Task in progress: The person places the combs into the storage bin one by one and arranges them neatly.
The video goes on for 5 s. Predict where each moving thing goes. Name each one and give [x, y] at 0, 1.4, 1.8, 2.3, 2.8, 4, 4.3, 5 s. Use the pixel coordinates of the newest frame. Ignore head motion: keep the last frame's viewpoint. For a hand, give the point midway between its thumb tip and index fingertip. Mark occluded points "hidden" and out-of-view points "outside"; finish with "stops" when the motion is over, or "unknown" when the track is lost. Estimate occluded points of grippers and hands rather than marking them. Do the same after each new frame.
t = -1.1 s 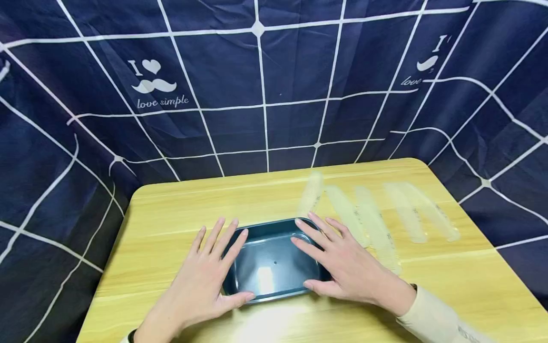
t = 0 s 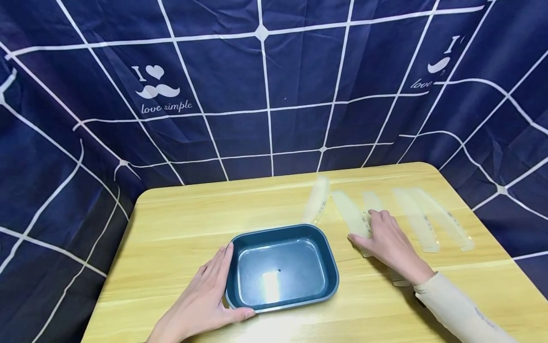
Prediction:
translucent pale yellow comb: [353, 219] [353, 216] [347, 212] [325, 224] [305, 249] [282, 283] stops
right hand: [369, 227] [372, 228] [366, 222] [346, 230] [327, 253] [299, 279] [299, 280] [297, 284]

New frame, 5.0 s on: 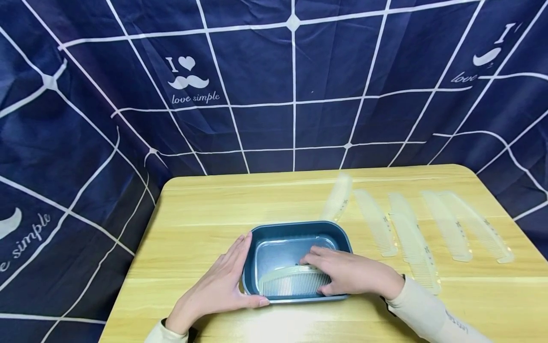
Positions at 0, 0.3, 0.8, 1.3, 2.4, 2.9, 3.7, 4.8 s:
right hand: [316, 282] [317, 279] [313, 269] [325, 236] [349, 202] [344, 206] [345, 206] [354, 204]

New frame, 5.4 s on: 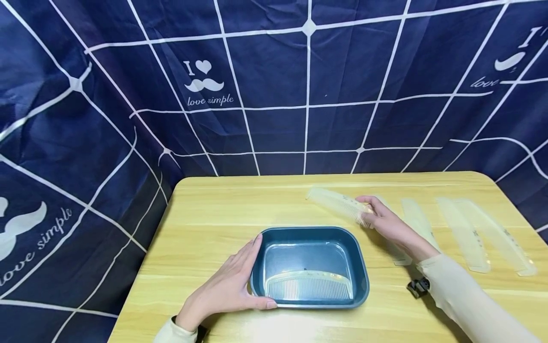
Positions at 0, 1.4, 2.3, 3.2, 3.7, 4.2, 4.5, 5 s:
translucent pale yellow comb: [340, 206] [325, 237] [312, 262] [308, 282] [307, 287] stops
right hand: [367, 208] [356, 230] [341, 254] [331, 271] [330, 281] [327, 282] [328, 272] [340, 250]

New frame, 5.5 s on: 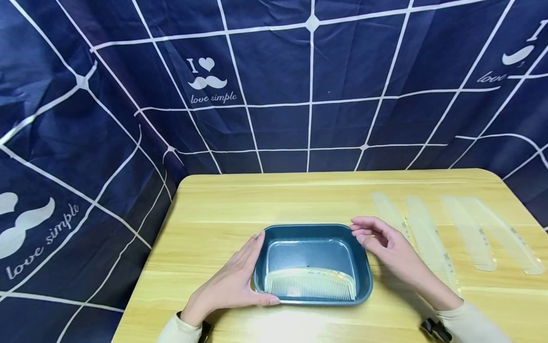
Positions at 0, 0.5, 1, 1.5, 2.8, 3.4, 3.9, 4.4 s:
translucent pale yellow comb: [392, 217] [392, 217] [392, 217] [392, 217] [375, 222] [373, 220] [377, 227] [370, 225]
right hand: [364, 231] [388, 216] [397, 213] [400, 217] [399, 239] [395, 230] [399, 224] [395, 222]

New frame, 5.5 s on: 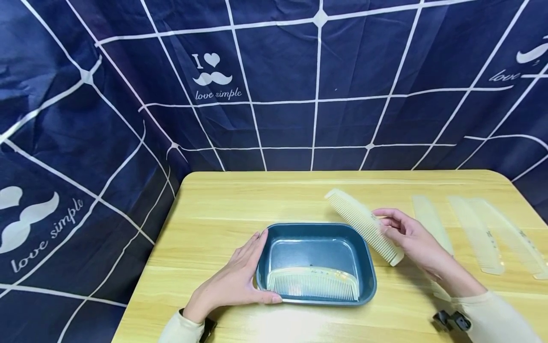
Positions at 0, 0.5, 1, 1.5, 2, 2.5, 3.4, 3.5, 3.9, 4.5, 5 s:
translucent pale yellow comb: [366, 225] [353, 236] [342, 241] [334, 247] [323, 253] [314, 265] [309, 281] stops
right hand: [386, 221] [374, 228] [363, 233] [353, 238] [340, 245] [331, 256] [325, 268] [325, 269] [324, 270] [325, 269] [327, 260]

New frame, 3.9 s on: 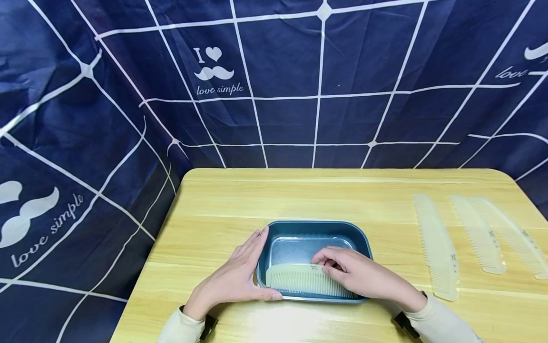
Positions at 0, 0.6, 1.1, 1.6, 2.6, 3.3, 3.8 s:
right hand: [325, 268] [326, 267] [329, 258] [338, 249] [372, 232] [395, 226] [405, 228]

